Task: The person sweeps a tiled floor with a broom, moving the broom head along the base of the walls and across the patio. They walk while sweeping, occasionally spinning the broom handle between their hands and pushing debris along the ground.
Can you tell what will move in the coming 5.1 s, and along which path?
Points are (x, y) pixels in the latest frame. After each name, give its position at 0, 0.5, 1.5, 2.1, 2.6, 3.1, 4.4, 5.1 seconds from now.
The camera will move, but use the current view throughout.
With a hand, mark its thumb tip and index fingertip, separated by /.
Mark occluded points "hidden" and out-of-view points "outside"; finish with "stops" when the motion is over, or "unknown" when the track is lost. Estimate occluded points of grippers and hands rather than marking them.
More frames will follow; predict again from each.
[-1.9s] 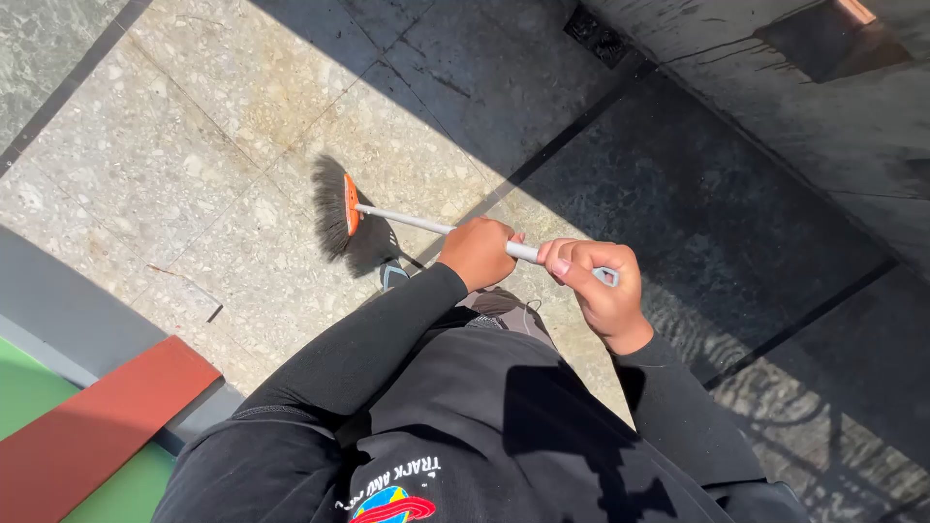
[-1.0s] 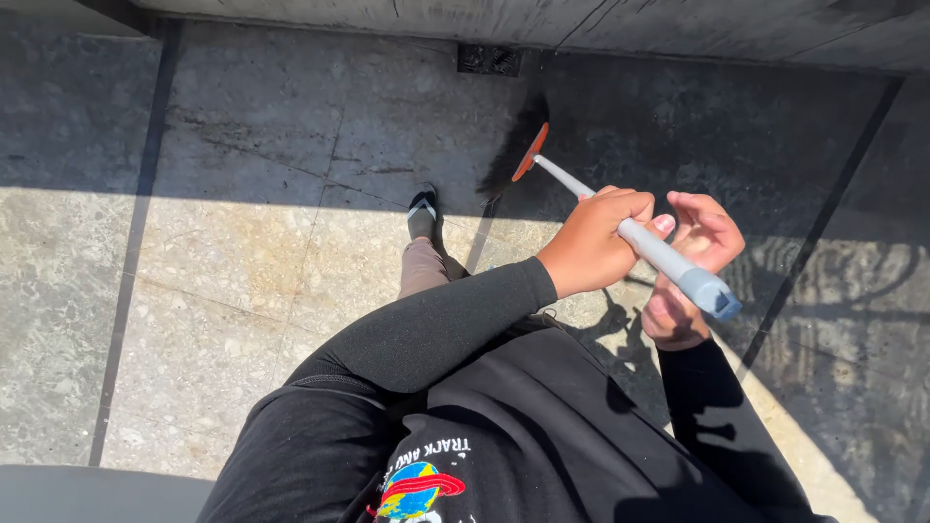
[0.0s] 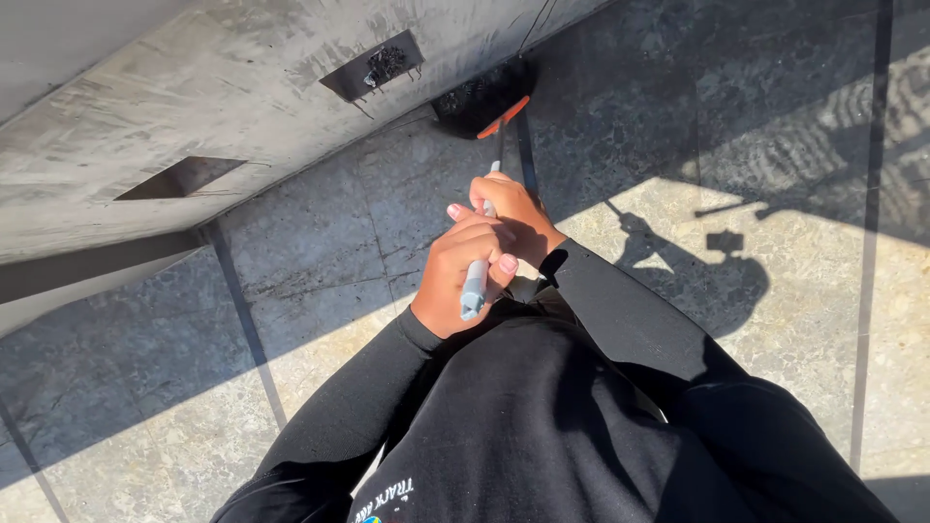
broom with grey handle, orange head and black bristles: (494, 171) (591, 156) (631, 107) (619, 54) (580, 67) (583, 137) (860, 308) outside
left hand: (517, 256)/(492, 267) (558, 210)/(560, 212) (644, 120)/(642, 135) (628, 115)/(617, 147) (660, 140)/(619, 173) (609, 226)/(582, 243) (846, 333)/(829, 336) outside
right hand: (454, 212)/(489, 215) (541, 201)/(560, 200) (619, 137)/(629, 123) (572, 146)/(595, 129) (553, 162)/(576, 142) (545, 213)/(558, 202) (761, 307)/(770, 311) (836, 287)/(847, 304)

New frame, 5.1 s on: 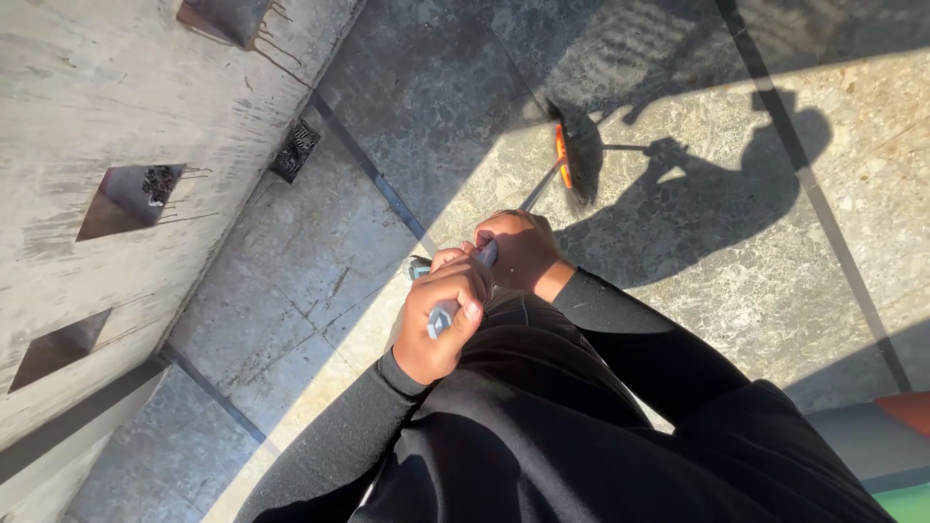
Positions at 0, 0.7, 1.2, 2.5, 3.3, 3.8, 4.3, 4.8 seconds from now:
broom with grey handle, orange head and black bristles: (529, 203) (219, 223) (226, 228) (113, 217) (232, 102) (278, 28) outside outside
left hand: (493, 324)/(469, 331) (274, 323)/(256, 332) (190, 289)/(177, 315) (24, 338)/outside (223, 95)/(226, 129) (206, 103)/(209, 127) outside outside
right hand: (461, 248)/(490, 256) (274, 275)/(290, 268) (262, 271)/(279, 264) (144, 280)/(154, 267) (246, 138)/(269, 128) (291, 127)/(321, 121) outside outside

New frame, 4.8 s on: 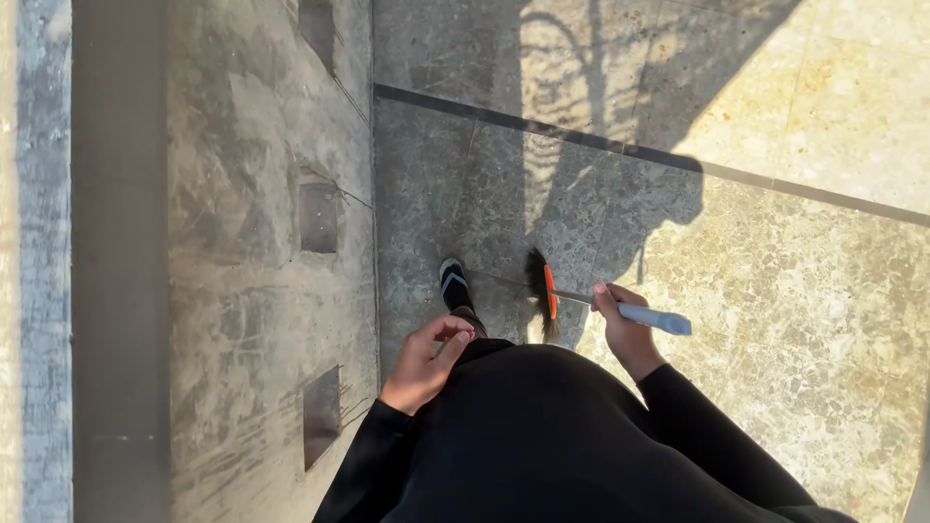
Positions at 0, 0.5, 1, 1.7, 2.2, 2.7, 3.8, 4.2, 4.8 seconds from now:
broom with grey handle, orange head and black bristles: (581, 298) (582, 238) (639, 187) outside outside outside outside outside outside
left hand: (465, 333)/(467, 328) (381, 163)/(388, 166) (529, 36)/(532, 47) outside outside outside outside outside outside
right hand: (596, 285)/(597, 313) (591, 242)/(595, 270) (670, 163)/(663, 192) outside outside outside outside outside outside

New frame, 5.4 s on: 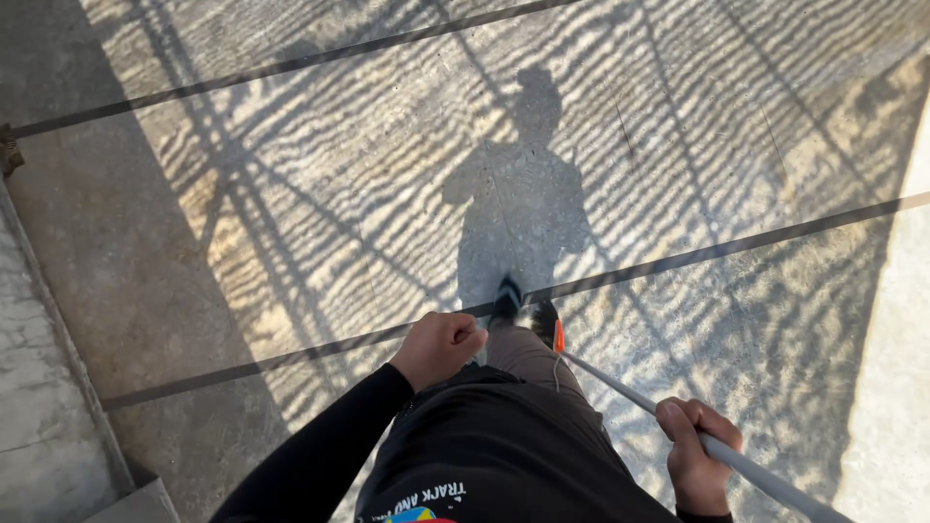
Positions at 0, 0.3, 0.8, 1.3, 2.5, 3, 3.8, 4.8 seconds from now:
broom with grey handle, orange head and black bristles: (628, 392) (670, 238) outside outside outside outside outside outside
left hand: (482, 333)/(451, 350) (518, 189)/(491, 202) outside outside outside outside outside outside
right hand: (670, 407)/(682, 439) (716, 239)/(728, 260) outside outside outside outside outside outside

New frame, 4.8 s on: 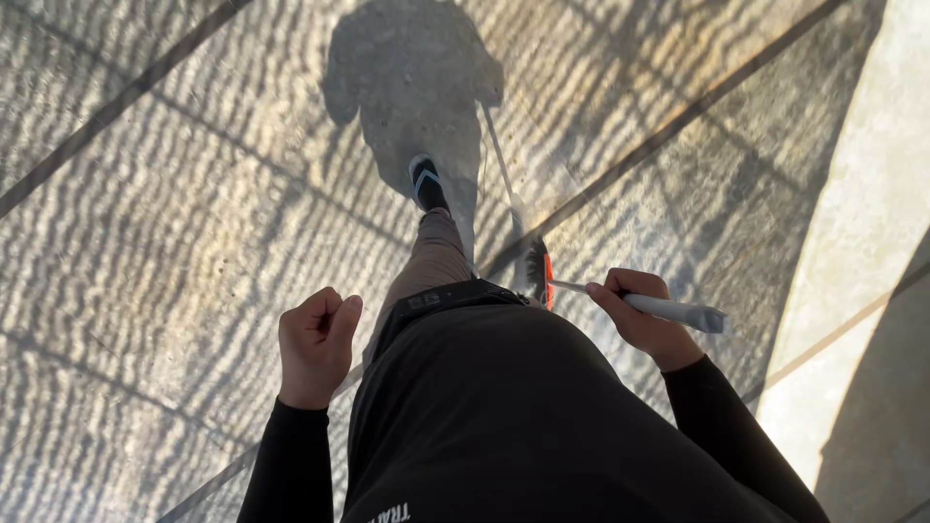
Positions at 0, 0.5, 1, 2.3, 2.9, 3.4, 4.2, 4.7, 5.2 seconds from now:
broom with grey handle, orange head and black bristles: (581, 288) outside outside outside outside outside outside outside outside
left hand: (354, 298)/(334, 334) outside outside outside outside outside unknown
right hand: (592, 286)/(615, 309) (611, 11)/(621, 34) outside outside outside outside outside outside outside

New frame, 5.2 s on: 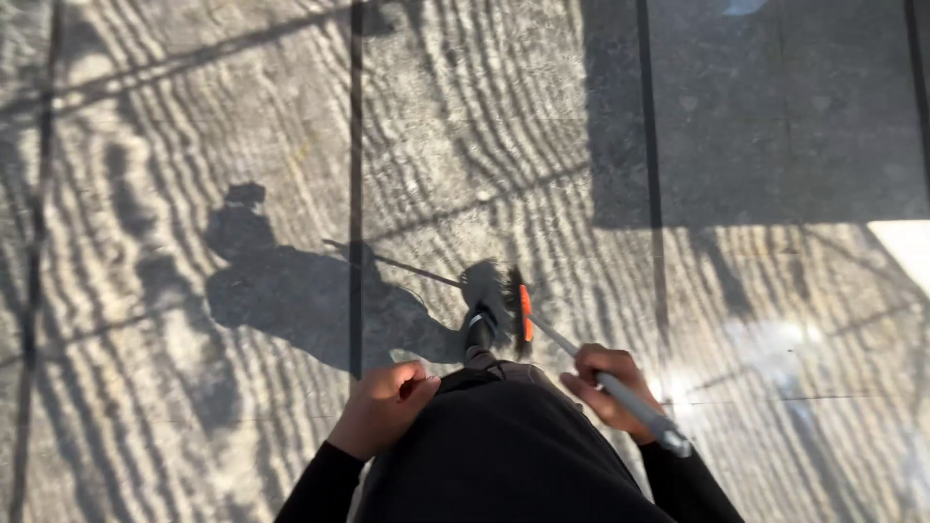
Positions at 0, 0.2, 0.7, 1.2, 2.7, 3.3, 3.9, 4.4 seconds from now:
broom with grey handle, orange head and black bristles: (564, 344) (576, 268) (579, 43) outside outside outside outside outside
left hand: (437, 380)/(413, 396) (432, 280)/(412, 298) outside/(355, 18) outside outside outside outside outside
right hand: (566, 371)/(590, 377) (571, 286)/(597, 299) (569, 44)/(590, 56) outside outside outside outside outside

